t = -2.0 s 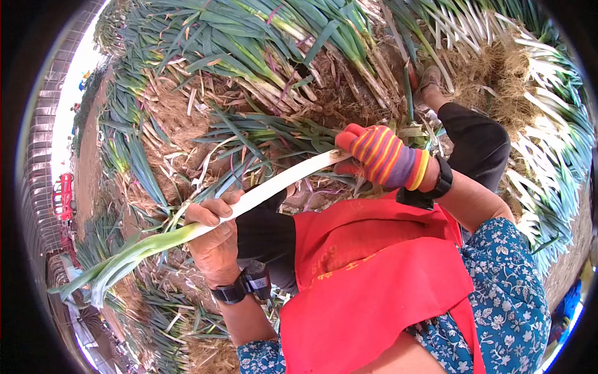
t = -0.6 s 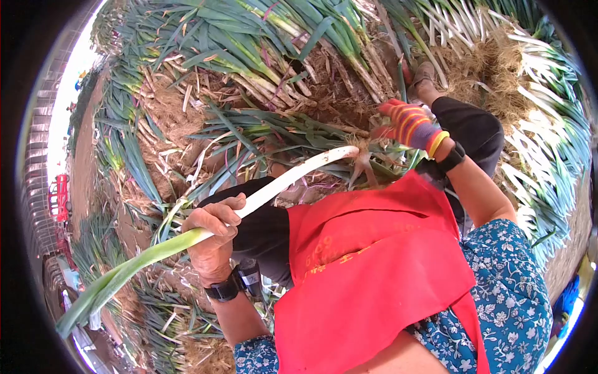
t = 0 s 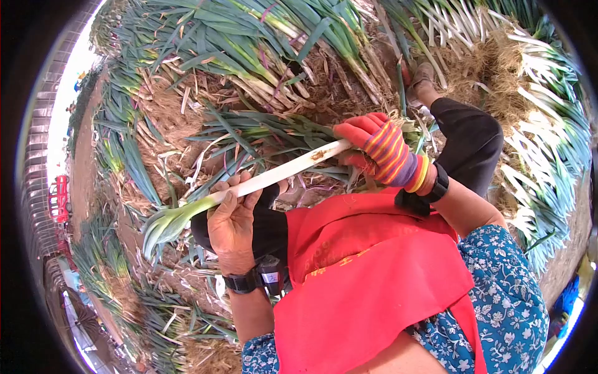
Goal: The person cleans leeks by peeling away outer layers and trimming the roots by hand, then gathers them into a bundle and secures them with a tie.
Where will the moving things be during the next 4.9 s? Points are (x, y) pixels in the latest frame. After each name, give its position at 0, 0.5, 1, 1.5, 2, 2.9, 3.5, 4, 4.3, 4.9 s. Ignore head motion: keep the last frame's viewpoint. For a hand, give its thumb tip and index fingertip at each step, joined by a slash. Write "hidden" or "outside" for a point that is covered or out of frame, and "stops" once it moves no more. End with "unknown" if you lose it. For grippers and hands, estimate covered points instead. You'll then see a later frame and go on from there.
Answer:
slender leek: (245, 189) (232, 202) (233, 193) (211, 188) (204, 183) (215, 166) (280, 143) (256, 165) (249, 154) (245, 154)
left hand: (230, 194)/(226, 185) (252, 196)/(245, 189) (243, 192)/(237, 182) (193, 193)/(208, 177) (182, 180)/(192, 173) (203, 136)/(207, 137) (287, 148)/(290, 150) (257, 160)/(267, 162) (241, 150)/(250, 151) (240, 145)/(252, 148)
right hand: (346, 162)/(340, 132) (319, 155)/(318, 154) (341, 151)/(332, 135) (345, 162)/(337, 157) (344, 182)/(338, 172) (299, 242)/(295, 233) (333, 157)/(336, 155) (276, 139)/(273, 126) (296, 142)/(297, 137) (284, 76)/(287, 68)

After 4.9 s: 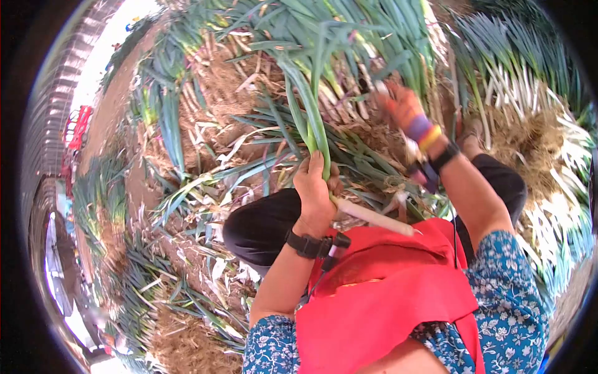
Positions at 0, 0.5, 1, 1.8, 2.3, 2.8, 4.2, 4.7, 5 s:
slender leek: (320, 164) (149, 166) hidden hidden hidden hidden hidden hidden hidden
leek with full green leaves: hidden hidden (417, 87) (371, 64) (303, 77) (279, 89) (320, 90) (291, 90) (307, 84)
left hand: (318, 153)/(328, 160) (159, 160)/(158, 160) (380, 85)/(381, 91) (381, 67)/(380, 67) (315, 75)/(315, 71) (281, 81)/(275, 70) (326, 93)/(335, 74) (295, 78)/(292, 74) (301, 77)/(299, 71)
right hand: (374, 101)/(376, 93) (310, 165)/(306, 145) (416, 120)/(425, 112) (400, 153)/(410, 127) (334, 88)/(336, 78) (427, 196)/(425, 185) (386, 157)/(393, 153) (425, 154)/(427, 143) (375, 151)/(382, 132)

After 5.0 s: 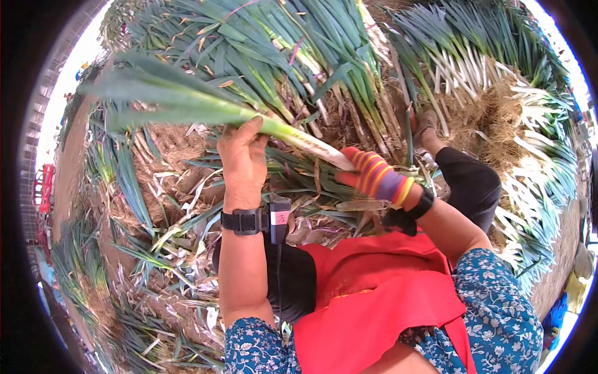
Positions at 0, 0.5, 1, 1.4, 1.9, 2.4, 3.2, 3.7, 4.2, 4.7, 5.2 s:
leek with full green leaves: (257, 122) (279, 128) (267, 128) (235, 139) (241, 132) (230, 168) (350, 100) (551, 145) hidden hidden hidden
thick leek with broad leaves: hidden hidden hidden hidden hidden hidden hidden hidden (366, 68) (357, 87) (291, 116)
left hand: (249, 118)/(246, 110) (274, 122)/(273, 110) (267, 113)/(258, 107) (227, 123)/(215, 119) (226, 121)/(231, 116) (263, 142)/(258, 154) (419, 110)/(410, 106) (379, 104)/(377, 105) (341, 124)/(344, 127) (360, 99)/(351, 100) (309, 115)/(289, 99)
right hand: (340, 177)/(342, 155) (299, 129)/(293, 112) (313, 203)/(305, 177) (415, 208)/(416, 193) (368, 195)/(364, 171) (390, 177)/(388, 169) (389, 222)/(384, 197) (495, 128)/(497, 127) (383, 111)/(392, 105) (375, 168)/(383, 155) (362, 145)/(367, 137)

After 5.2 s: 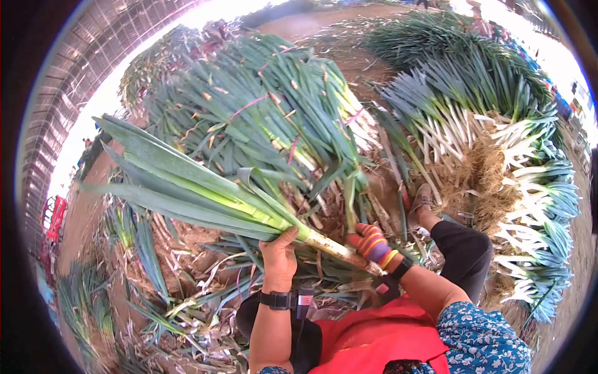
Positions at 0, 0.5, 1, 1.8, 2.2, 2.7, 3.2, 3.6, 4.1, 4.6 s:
thick leek with broad leaves: (285, 224) (269, 233) (289, 175) (283, 246) (256, 254) (251, 252) (263, 255) (245, 255) (246, 266) (244, 270)
left hand: (295, 229)/(280, 215) (275, 237)/(265, 224) (352, 278)/(348, 266) (281, 239)/(277, 231) (253, 244)/(248, 238) (240, 246)/(236, 240) (240, 250)/(247, 239) (212, 256)/(228, 246) (207, 254)/(219, 250) (262, 256)/(263, 263)
right hand: (348, 240)/(352, 232) (355, 274)/(348, 259) (351, 243)/(348, 239) (293, 253)/(289, 241) (367, 271)/(364, 256) (321, 281)/(318, 261) (323, 276)/(324, 273) (384, 272)/(388, 271) (361, 291)/(355, 276) (375, 272)/(376, 271)

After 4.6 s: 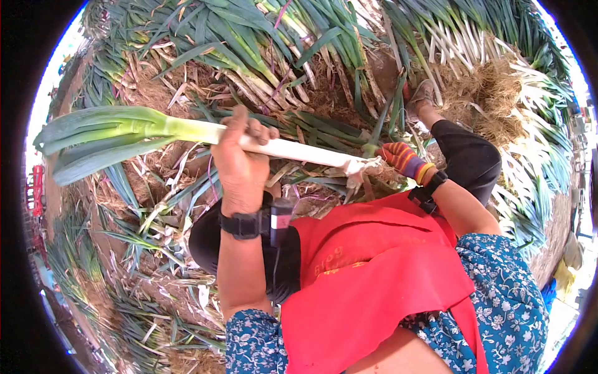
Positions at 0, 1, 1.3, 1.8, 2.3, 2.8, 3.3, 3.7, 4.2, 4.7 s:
thick leek with broad leaves: (210, 133) (173, 155) (186, 145) (191, 141) (201, 135) (200, 140) (457, 37) (548, 118) hidden hidden
left hand: (239, 107)/(238, 120) (168, 127)/(172, 140) (185, 113)/(195, 126) (200, 111)/(206, 118) (205, 106)/(212, 119) (193, 110)/(199, 125) (476, 121)/(478, 100) (396, 81)/(394, 84) (364, 89)/(364, 93) (389, 50)/(379, 49)
right hand: (378, 154)/(377, 154) (417, 145)/(419, 143) (355, 126)/(350, 102) (319, 143)/(317, 134) (327, 129)/(328, 114) (405, 149)/(410, 141) (419, 143)/(420, 133) (480, 92)/(480, 91) (363, 98)/(365, 95) (395, 139)/(407, 120)

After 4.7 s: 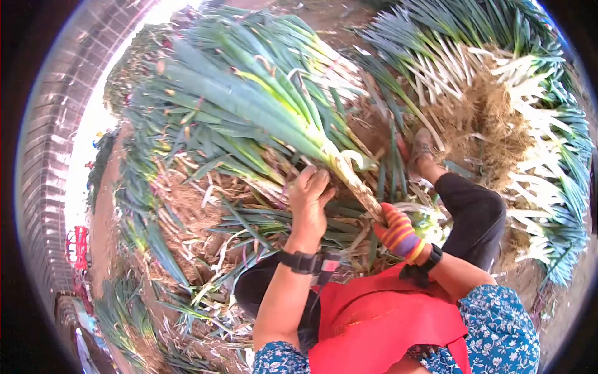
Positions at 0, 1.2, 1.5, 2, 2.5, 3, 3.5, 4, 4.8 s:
leek with blemished brown stalk: (322, 150) (256, 211) (251, 243) (243, 248) (243, 253) (244, 275) (282, 281) (281, 290) (149, 284)
left hand: (321, 173)/(320, 169) (310, 254)/(312, 255) (208, 260)/(202, 237) (227, 246)/(229, 232) (225, 284)/(230, 258) (224, 266)/(240, 272) (260, 281)/(278, 283) (248, 293)/(276, 291) (152, 299)/(147, 293)
right hand: (376, 225)/(383, 206) (362, 284)/(357, 263) (356, 280)/(357, 262) (356, 309)/(356, 303) (355, 306)/(354, 305) (331, 251)/(330, 245) (320, 255)/(308, 247) (296, 286)/(281, 272) (242, 256)/(236, 246)

